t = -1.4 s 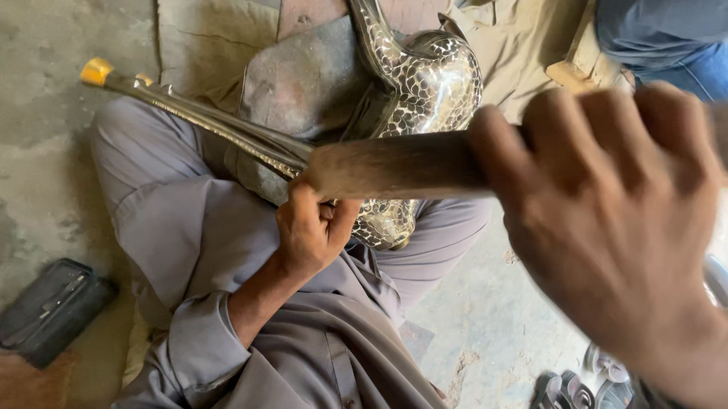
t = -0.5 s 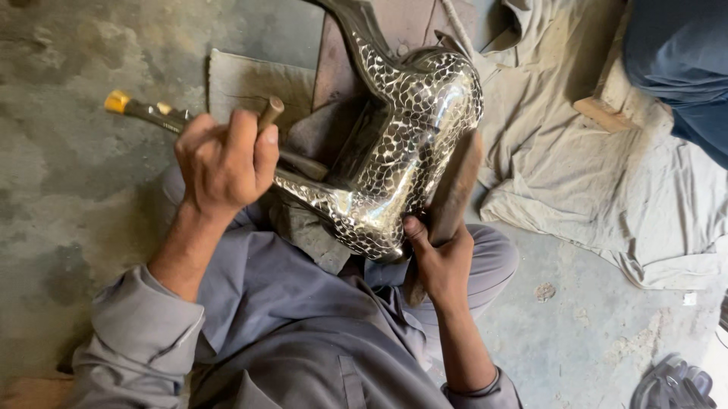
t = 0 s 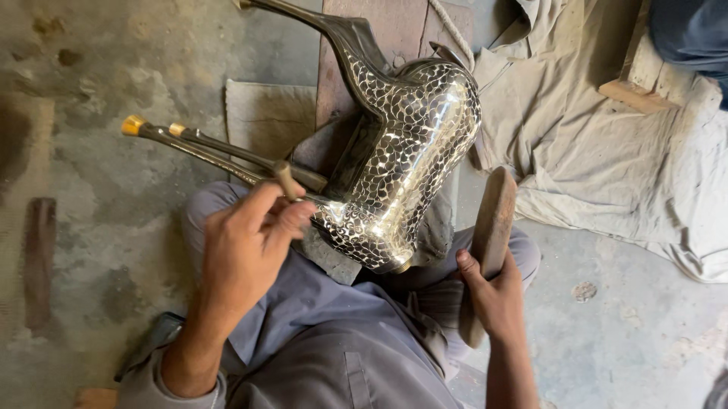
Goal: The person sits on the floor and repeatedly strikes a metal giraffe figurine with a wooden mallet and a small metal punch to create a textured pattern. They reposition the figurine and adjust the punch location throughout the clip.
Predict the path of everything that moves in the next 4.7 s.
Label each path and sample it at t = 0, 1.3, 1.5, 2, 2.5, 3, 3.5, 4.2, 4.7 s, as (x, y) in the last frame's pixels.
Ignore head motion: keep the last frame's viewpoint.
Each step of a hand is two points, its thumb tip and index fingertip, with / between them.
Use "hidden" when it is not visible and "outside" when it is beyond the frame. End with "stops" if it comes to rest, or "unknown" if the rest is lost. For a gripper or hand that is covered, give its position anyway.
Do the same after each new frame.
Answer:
wooden mallet stick: (487, 256) (517, 184) (519, 185) (521, 174) (515, 200) (520, 196) (522, 226) (521, 234) (514, 238)
small metal punch: (289, 185) (387, 178) (389, 176) (392, 175) (392, 180) (396, 184) (379, 216) stops
left hand: (309, 203)/(300, 192) (384, 205)/(374, 183) (383, 205)/(373, 182) (386, 206)/(375, 184) (385, 204)/(386, 175) (386, 211)/(388, 182) (375, 236)/(381, 206) (376, 240)/(378, 215) (373, 241)/(377, 212)
right hand: (459, 254)/(472, 247) (505, 206)/(506, 167) (514, 201)/(517, 161) (504, 207)/(508, 169) (518, 215)/(518, 179) (515, 230)/(511, 187) (526, 226)/(521, 197) (509, 242)/(520, 216) (511, 253)/(525, 223)

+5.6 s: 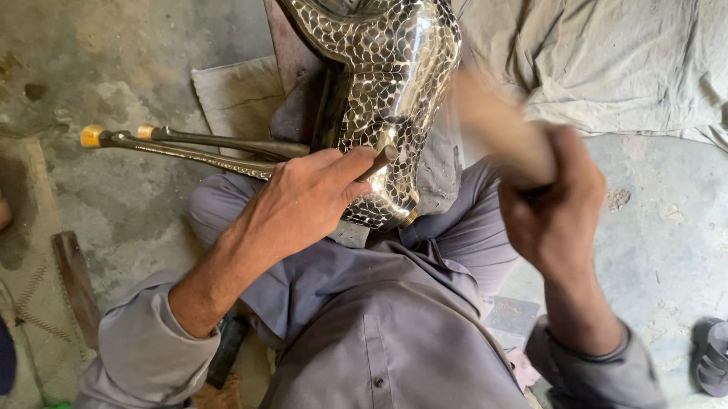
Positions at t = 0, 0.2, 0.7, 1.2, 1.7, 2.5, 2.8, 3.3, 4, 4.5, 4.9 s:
wooden mallet stick: (518, 150) (551, 120) (552, 118) (540, 132) (561, 219) (379, 104) (280, 145) (386, 84) (296, 97) (261, 112) (346, 76)
small metal punch: (377, 166) (378, 163) (384, 154) (347, 142) (217, 189) (300, 182) hidden hidden hidden hidden hidden
left hand: (369, 187)/(371, 156) (366, 189)/(373, 155) (373, 184)/(373, 152) (357, 167)/(343, 143) (262, 198)/(232, 176) (326, 163)/(296, 166) (331, 161)/(319, 176) (319, 164)/(306, 173) (310, 161)/(294, 154) (306, 161)/(298, 163) (318, 180)/(308, 176)
right hand: (500, 174)/(514, 145) (517, 162)/(515, 133) (525, 143)/(532, 114) (548, 145)/(551, 118) (530, 230)/(554, 216) (439, 87)/(406, 28) (351, 100)/(330, 66) (351, 86)/(352, 57) (346, 40)/(339, 13) (329, 5)/outside (356, 28)/outside

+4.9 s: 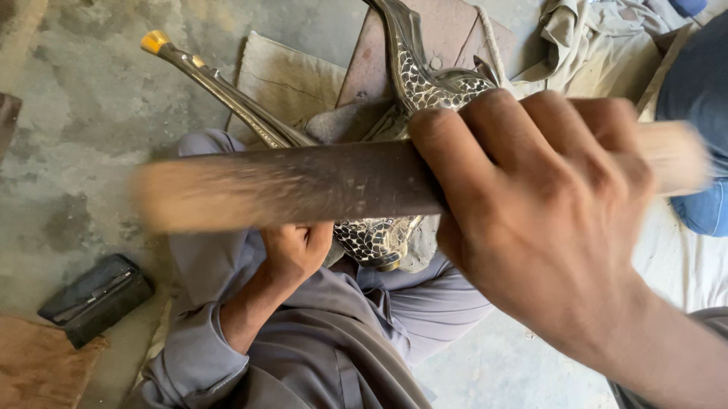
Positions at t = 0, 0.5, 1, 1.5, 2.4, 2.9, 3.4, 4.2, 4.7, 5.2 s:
wooden mallet stick: (423, 178) (542, 245) (518, 169) (520, 145) (518, 145) (528, 134) (538, 227) (506, 249) (510, 271) (508, 279)
small metal punch: hidden hidden (335, 144) (360, 145) (368, 133) (370, 134) (335, 119) (378, 196) (380, 204) (383, 215)
left hand: (325, 206)/(320, 200) (332, 212)/(321, 196) (350, 166)/(339, 144) (366, 171)/(360, 149) (368, 164)/(367, 135) (371, 172)/(371, 141) (349, 156)/(334, 133) (346, 207)/(381, 190) (345, 206)/(375, 195) (347, 216)/(381, 205)
right hand: (445, 158)/(446, 136) (433, 212)/(449, 181) (527, 223)/(546, 132) (530, 168)/(534, 113) (539, 170)/(533, 120) (528, 185)/(540, 135) (534, 268)/(549, 213) (486, 278)/(517, 259) (452, 281)/(489, 257) (459, 294)/(480, 271)

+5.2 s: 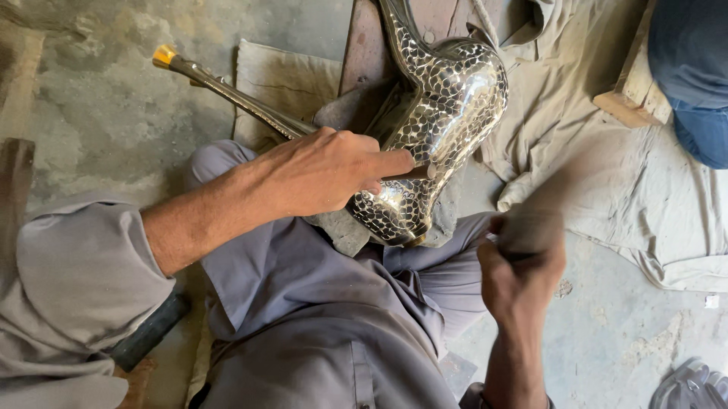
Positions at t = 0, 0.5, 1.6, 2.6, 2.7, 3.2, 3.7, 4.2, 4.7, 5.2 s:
wooden mallet stick: (537, 218) (557, 227) (529, 141) (503, 63) (519, 107) (526, 117) (547, 136) (606, 97) (563, 121) (566, 115)
small metal punch: (409, 174) (422, 182) (348, 128) (343, 126) (342, 132) (342, 135) (336, 134) (385, 132) (393, 128) (395, 130)
left hand: (375, 182)/(407, 164) (377, 180)/(416, 166) (359, 155)/(345, 122) (352, 155)/(339, 123) (351, 155)/(338, 125) (353, 155)/(338, 132) (352, 152)/(336, 137) (376, 161)/(381, 122) (384, 159)/(388, 122) (384, 156)/(392, 119)
right hand: (491, 242)/(509, 215) (495, 247)/(516, 222) (547, 183)/(557, 111) (520, 121)/(508, 51) (522, 125)/(503, 58) (515, 122)/(510, 73) (533, 116)/(497, 78) (534, 163)/(577, 101) (523, 171)/(556, 115) (525, 168)/(541, 120)

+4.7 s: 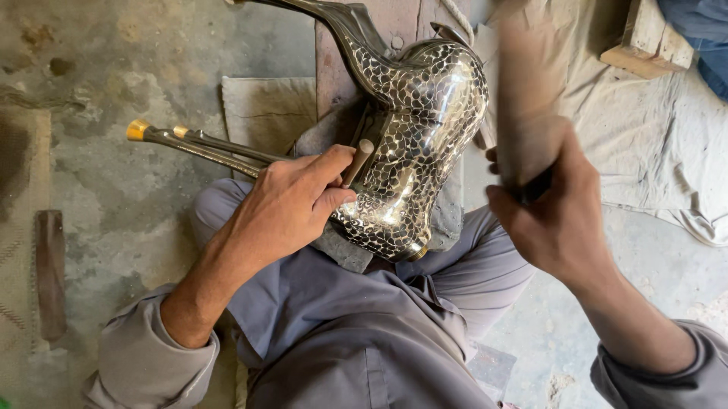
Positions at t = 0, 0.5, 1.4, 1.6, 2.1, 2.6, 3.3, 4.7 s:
wooden mallet stick: (527, 131) (533, 120) (516, 162) (547, 170) (520, 292) (522, 316) (560, 269) (505, 215)
small metal punch: (356, 165) (359, 165) (355, 177) (363, 182) (223, 260) (300, 303) (363, 245) (363, 235)
left hand: (353, 195)/(349, 160) (354, 191)/(354, 156) (346, 198)/(351, 167) (351, 206)/(358, 174) (260, 275)/(236, 256) (321, 315)/(308, 300) (388, 255)/(369, 240) (384, 245)/(367, 242)
right hand: (496, 185)/(517, 126) (501, 178)/(508, 128) (502, 200)/(506, 162) (484, 213)/(510, 172) (493, 295)/(514, 281) (497, 314)/(512, 305) (528, 299)/(551, 264) (553, 214)/(508, 183)

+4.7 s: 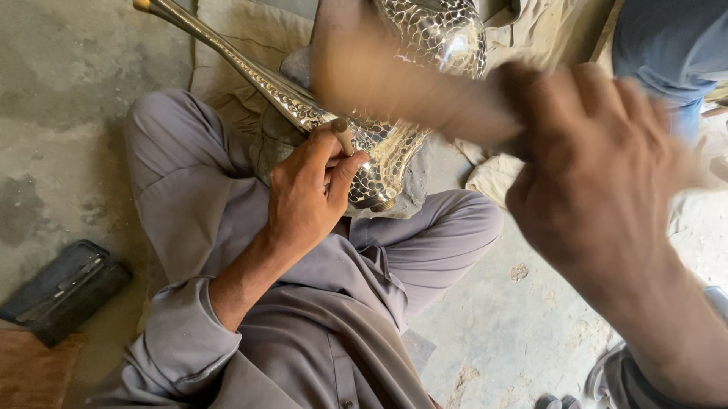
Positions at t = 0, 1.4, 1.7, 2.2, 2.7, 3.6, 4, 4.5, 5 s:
wooden mallet stick: (506, 119) (477, 121) (523, 140) (570, 167) (451, 315) hidden hidden hidden hidden
small metal punch: (345, 139) (345, 149) (354, 145) (267, 146) (226, 165) outside outside outside hidden
metal giraffe figurine: (409, 102) (409, 102) (409, 102) (409, 102) (409, 102) (409, 102) (409, 102) (409, 102) (393, 99)
left hand: (365, 155)/(347, 149) (362, 161)/(350, 151) (368, 157)/(352, 144) (293, 162)/(276, 150) (257, 179)/(234, 162) outside outside outside unknown
right hand: (551, 124)/(522, 77) (520, 147)/(526, 98) (523, 134)/(526, 119) (552, 214)/(594, 155) (438, 290)/(460, 281) outside outside outside (469, 3)/(478, 26)

